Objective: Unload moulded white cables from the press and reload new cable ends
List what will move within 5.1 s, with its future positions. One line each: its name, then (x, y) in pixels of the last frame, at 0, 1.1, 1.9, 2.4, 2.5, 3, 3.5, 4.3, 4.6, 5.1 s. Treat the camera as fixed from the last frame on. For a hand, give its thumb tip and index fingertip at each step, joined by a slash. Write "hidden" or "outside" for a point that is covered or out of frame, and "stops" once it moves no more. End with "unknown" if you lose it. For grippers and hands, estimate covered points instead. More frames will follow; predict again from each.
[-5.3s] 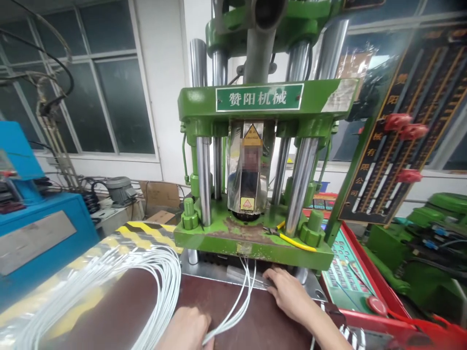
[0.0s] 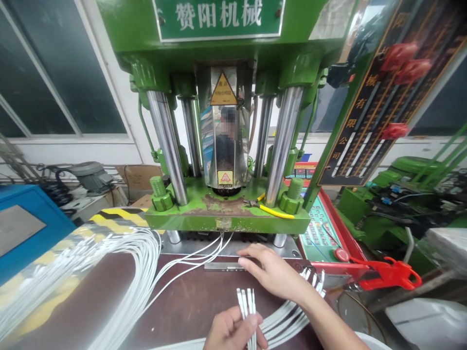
grey metal holder bar: (228, 266) (241, 272) (242, 274) (240, 276) (242, 275) (242, 276) (242, 276) (243, 274) (243, 276) (244, 277)
bunch of four white cables: (248, 316) (244, 313) (240, 311) (240, 312) (242, 314) (239, 314) (239, 314) (241, 312) stops
left hand: (258, 311)/(262, 325) (258, 310)/(252, 320) (255, 308)/(249, 320) (255, 303)/(250, 314) (248, 297)/(248, 308) (245, 299)/(245, 316) (246, 304)/(244, 318) (237, 292)/(234, 305) (240, 297)/(239, 310) (238, 298)/(235, 314)
right hand: (243, 262)/(237, 259) (241, 266)/(230, 256) (241, 270)/(230, 259) (239, 272)/(229, 261) (240, 271)/(230, 260) (240, 273)/(229, 263) (241, 275)/(230, 264) (244, 272)/(234, 265) (242, 274)/(231, 266) (244, 276)/(232, 268)

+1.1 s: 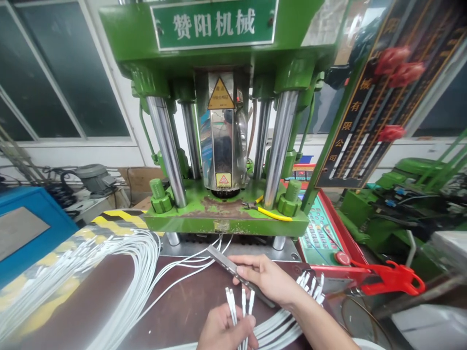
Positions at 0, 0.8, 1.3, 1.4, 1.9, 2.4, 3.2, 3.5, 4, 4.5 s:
left hand: (255, 314)/(249, 324) (252, 312)/(246, 324) (252, 306)/(247, 318) (245, 300)/(246, 311) (242, 303)/(242, 319) (243, 307)/(242, 322) (234, 295)/(231, 308) (237, 300)/(236, 313) (235, 301)/(233, 317) (239, 295)/(238, 304)
right hand: (238, 269)/(228, 258) (238, 272)/(227, 261) (236, 275)/(226, 263) (237, 273)/(228, 263) (237, 275)/(227, 266) (238, 277)/(228, 266) (241, 274)/(231, 268) (239, 277)/(228, 269) (241, 278)/(229, 270) (243, 283)/(232, 270)

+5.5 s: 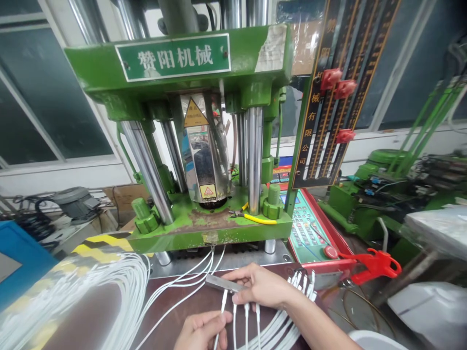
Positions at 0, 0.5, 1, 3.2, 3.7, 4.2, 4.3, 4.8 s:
grey metal holder bar: hidden hidden hidden hidden hidden (224, 297) (228, 321) (225, 331)
bunch of four white cables: (179, 285) (179, 285) (179, 285) (215, 279) (215, 270) (228, 327) outside outside
bunch of four white cables: (239, 326) (244, 317) (248, 310) hidden hidden hidden hidden hidden
white plastic moulding runner: hidden hidden hidden hidden hidden (227, 297) (227, 327) (237, 332)

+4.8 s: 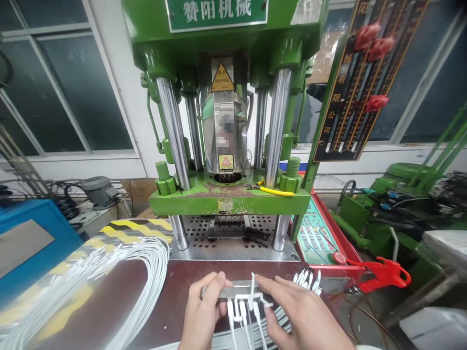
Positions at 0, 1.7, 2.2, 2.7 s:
grey metal holder bar: (238, 290) (237, 271) (234, 255) (230, 256)
bunch of four white cables: (247, 329) hidden hidden (104, 276)
right hand: (276, 312)/(254, 278) (244, 271)/(248, 282) (241, 257)/(243, 256) (237, 255)/(238, 253)

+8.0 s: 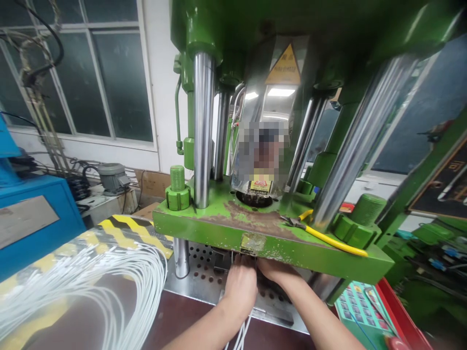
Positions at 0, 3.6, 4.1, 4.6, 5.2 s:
bunch of four white cables: (241, 332) (248, 306) (248, 306) (240, 343) (206, 285)

